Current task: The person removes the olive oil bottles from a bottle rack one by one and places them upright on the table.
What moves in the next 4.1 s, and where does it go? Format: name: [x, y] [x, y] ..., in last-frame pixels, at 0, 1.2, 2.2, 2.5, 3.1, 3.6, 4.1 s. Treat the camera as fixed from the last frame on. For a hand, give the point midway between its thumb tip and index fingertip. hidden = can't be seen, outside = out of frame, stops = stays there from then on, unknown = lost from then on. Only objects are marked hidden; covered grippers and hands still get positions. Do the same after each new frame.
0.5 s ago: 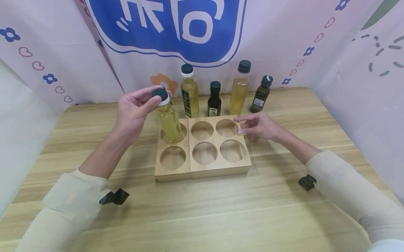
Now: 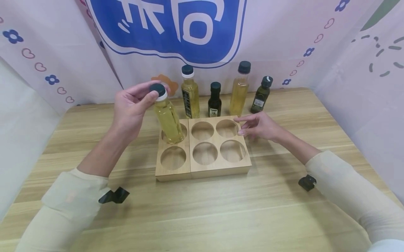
tall clear bottle of yellow olive oil with dark cap: [167, 118] [158, 109] [143, 108] [139, 108] [136, 108] stops
left hand: [155, 87] [141, 73] [121, 68] [119, 70] [115, 73] [114, 74] [117, 75]

